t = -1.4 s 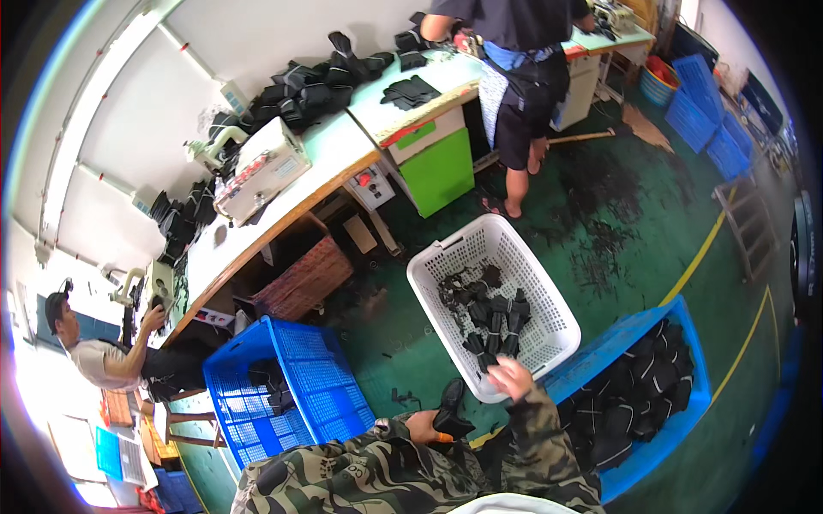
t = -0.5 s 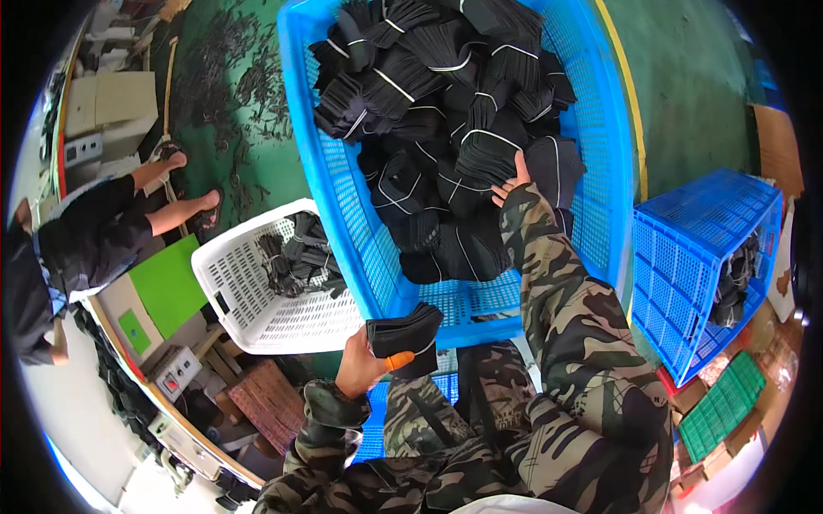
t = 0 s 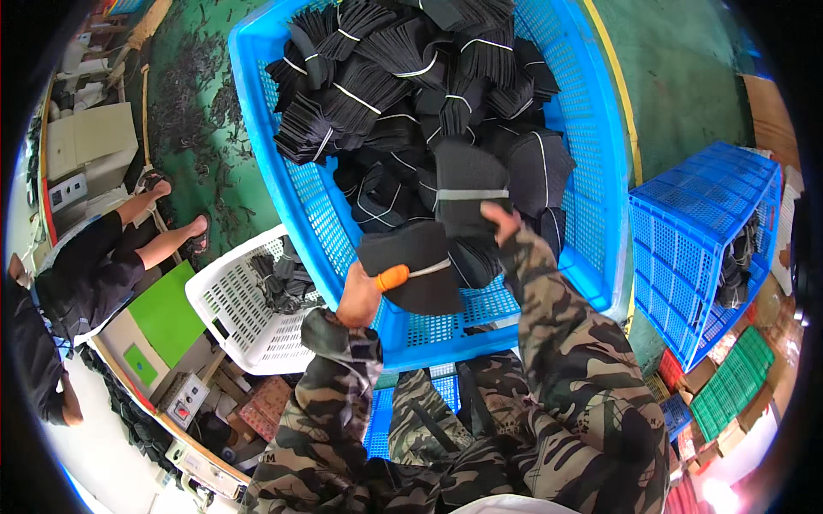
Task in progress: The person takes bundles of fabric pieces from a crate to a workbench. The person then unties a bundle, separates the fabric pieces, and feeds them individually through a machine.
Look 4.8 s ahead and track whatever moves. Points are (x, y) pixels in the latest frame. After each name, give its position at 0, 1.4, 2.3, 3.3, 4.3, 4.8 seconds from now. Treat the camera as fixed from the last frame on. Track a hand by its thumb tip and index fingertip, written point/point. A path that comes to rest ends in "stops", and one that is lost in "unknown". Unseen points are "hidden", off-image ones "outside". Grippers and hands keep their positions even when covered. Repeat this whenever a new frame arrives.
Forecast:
tied bundle of black fabric pieces: (414, 266) (344, 367) (352, 368) outside (396, 503) (399, 500)
tied bundle of black fabric pieces: (471, 190) (332, 335) (330, 337) (386, 494) (398, 473) (401, 466)
cross-tied bundle of black fabric pieces: hidden (396, 250) (389, 256) (398, 444) (410, 434) (413, 426)
thin bundle of black fabric pieces: hidden hidden hidden hidden (461, 163) (409, 391)
left hand: (402, 267)/(404, 247) (337, 370)/(328, 344) (344, 377)/(337, 345) (386, 441)/(384, 420) (402, 431)/(400, 417) (376, 406)/(364, 372)
right hand: (485, 203)/(480, 194) (408, 276)/(410, 245) (397, 262)/(411, 220) (426, 464)/(398, 411) (478, 191)/(484, 169) (445, 394)/(420, 385)

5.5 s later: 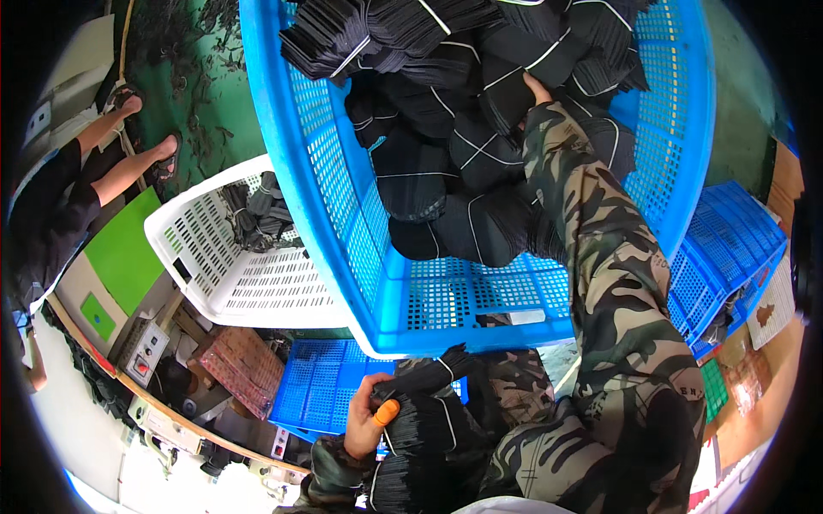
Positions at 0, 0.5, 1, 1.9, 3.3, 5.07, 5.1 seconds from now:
tied bundle of black fabric pieces: (409, 495) (399, 508) (399, 501) (402, 510) (397, 477) outside outside
tied bundle of black fabric pieces: (415, 465) (405, 479) (409, 473) (403, 480) (406, 457) outside (279, 513)
cross-tied bundle of black fabric pieces: (424, 424) (407, 437) (416, 432) (405, 443) (411, 428) (255, 504) (251, 504)
thin bundle of black fabric pieces: (427, 373) (409, 384) (414, 382) (413, 387) (411, 381) (229, 461) (223, 460)
tied bundle of black fabric pieces: (509, 93) (445, 193) (394, 238) (381, 258) (402, 230) (203, 435) (190, 433)
cross-tied bundle of black fabric pieces: (485, 152) (485, 152) (485, 152) (436, 184) (397, 270) (206, 463) (203, 461)
left hand: (401, 404)/(389, 379) (384, 418)/(373, 394) (386, 415)/(377, 390) (380, 428)/(370, 406) (376, 411)/(378, 394) (245, 499)/(241, 490) (242, 499)/(238, 491)
right hand: (522, 67)/(516, 77) (470, 201)/(485, 170) (418, 254)/(433, 216) (462, 197)/(458, 145) (408, 212)/(413, 202) (203, 439)/(201, 418) (201, 440)/(199, 420)

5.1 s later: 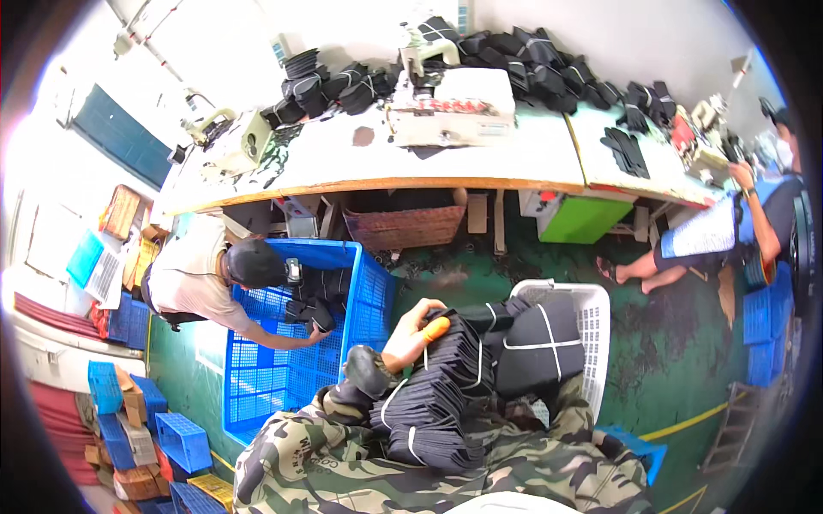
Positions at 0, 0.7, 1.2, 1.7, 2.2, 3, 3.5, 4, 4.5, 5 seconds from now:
tied bundle of black fabric pieces: (424, 434) (360, 268) (329, 200) (321, 172) (337, 106) (352, 137) (339, 90) (512, 33) (491, 23) (491, 23)
tied bundle of black fabric pieces: (432, 392) (337, 213) (318, 157) (323, 142) (324, 92) (348, 100) (348, 101) (348, 103) (342, 103) (334, 51)
cross-tied bundle of black fabric pieces: (457, 356) (355, 221) (347, 171) (359, 164) (341, 165) stops
thin bundle of black fabric pieces: (486, 316) (340, 183) (320, 181) (303, 181) (303, 181) (324, 116) hidden hidden hidden hidden
tied bundle of black fabric pieces: (534, 308) (388, 173) (355, 57) (362, 67) stops
cross-tied bundle of black fabric pieces: (540, 347) (380, 126) (349, 35) (358, 42) stops
left hand: (446, 322)/(448, 311) (311, 190)/(309, 186) (307, 140)/(314, 142) (328, 137)/(335, 138) (335, 145)/(335, 144) (330, 127)/(328, 126) (338, 102)/(332, 84) (335, 136)/(329, 108) (332, 141)/(341, 107) (329, 54)/(318, 44)
right hand: (532, 330)/(526, 316) (445, 171)/(441, 173) (392, 86)/(394, 92) (338, 113)/(340, 110) (315, 111)/(309, 121) (352, 101)/(372, 104) (327, 99)/(344, 89) (516, 28)/(508, 32) (529, 47)/(531, 50) (551, 89)/(553, 92)

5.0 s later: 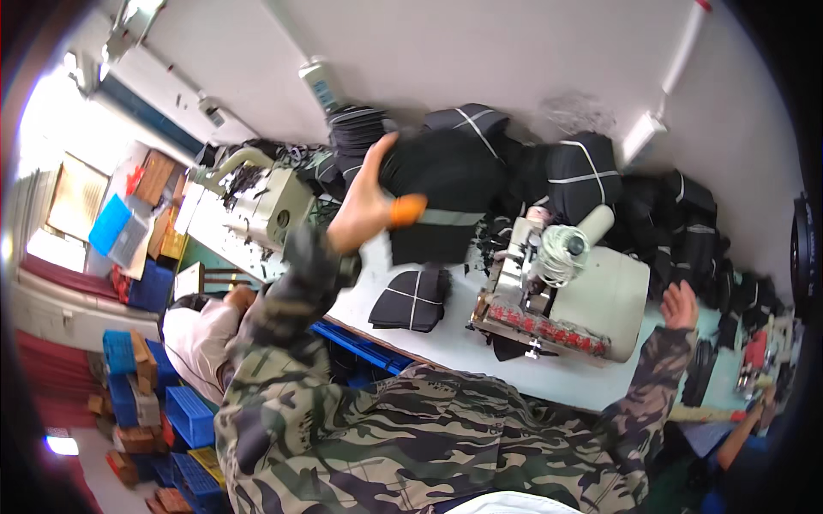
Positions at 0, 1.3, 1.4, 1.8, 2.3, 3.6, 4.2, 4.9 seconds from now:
tied bundle of black fabric pieces: (437, 193) (471, 119) stops
cross-tied bundle of black fabric pieces: (411, 299) (411, 299) (411, 299) (414, 313) (445, 344) hidden hidden (430, 365)
thin bundle of black fabric pieces: hidden (434, 251) (434, 251) (434, 251) (448, 259) (468, 77) stops
left hand: (428, 203)/(406, 139) (420, 171)/(420, 180) (425, 249)/(414, 249) (410, 304)/(411, 294) (428, 280)/(443, 238) (455, 293)/(465, 268) (495, 376)/(509, 353) (420, 367)/(424, 334)
right hand: (685, 290)/(682, 282) (459, 349)/(464, 332) (440, 338)/(457, 324) (426, 321)/(441, 321) (486, 362)/(474, 335) unknown

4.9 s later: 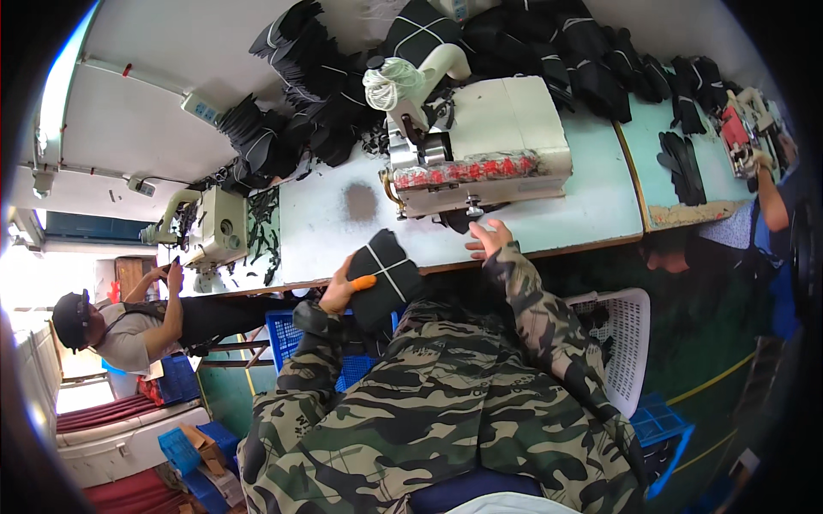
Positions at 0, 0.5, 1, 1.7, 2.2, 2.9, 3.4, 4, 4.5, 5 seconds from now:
cross-tied bundle of black fabric pieces: (383, 274) (359, 233) (359, 218) (359, 218) (359, 218) (359, 218) (363, 230) (367, 224) (391, 227) (374, 218)
left hand: (375, 280)/(369, 251) (354, 235)/(348, 215) (372, 231)/(354, 208) (359, 234)/(343, 211) (359, 234)/(341, 211) (361, 229)/(344, 206) (356, 243)/(346, 251) (313, 223)/(311, 227) (334, 190)/(338, 189) (341, 212)/(342, 198)
right hand: (471, 225)/(480, 224) (478, 219)/(482, 228) (601, 168)/(602, 159) (585, 171)/(586, 161) (586, 169)/(587, 158) (579, 190)/(580, 176) (420, 259)/(428, 255) (406, 220)/(382, 224) (427, 227)/(406, 226) (421, 225)/(402, 226)

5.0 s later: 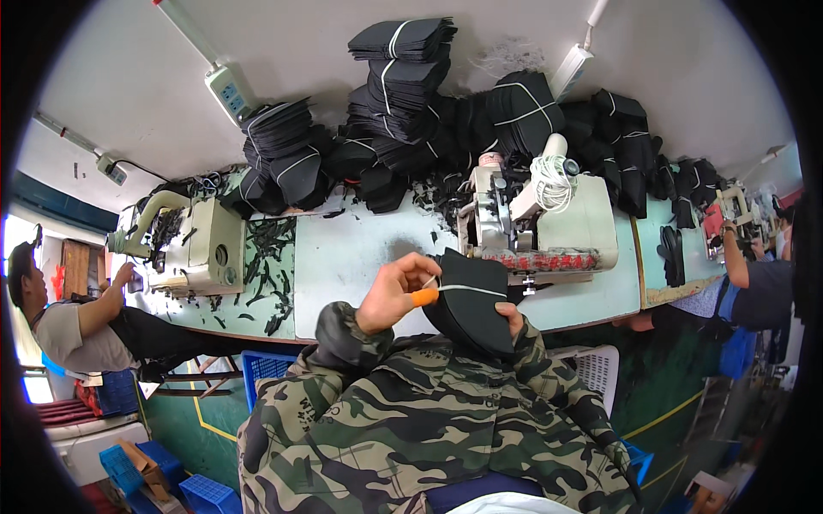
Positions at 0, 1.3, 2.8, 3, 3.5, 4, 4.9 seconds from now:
cross-tied bundle of black fabric pieces: (469, 299) (379, 288) (375, 281) (377, 280) (376, 278) (277, 290) (334, 308)
left hand: (435, 289)/(434, 271) (362, 296)/(346, 282) (390, 300)/(346, 259) (392, 300)/(345, 257) (389, 294)/(343, 256) (272, 296)/(242, 280) (347, 311)/(305, 298)
right hand: (496, 304)/(465, 298) (398, 295)/(390, 280) (403, 289)/(400, 286) (403, 288)/(401, 286) (397, 285)/(400, 275) (424, 229)/(421, 205) (362, 322)/(361, 284)

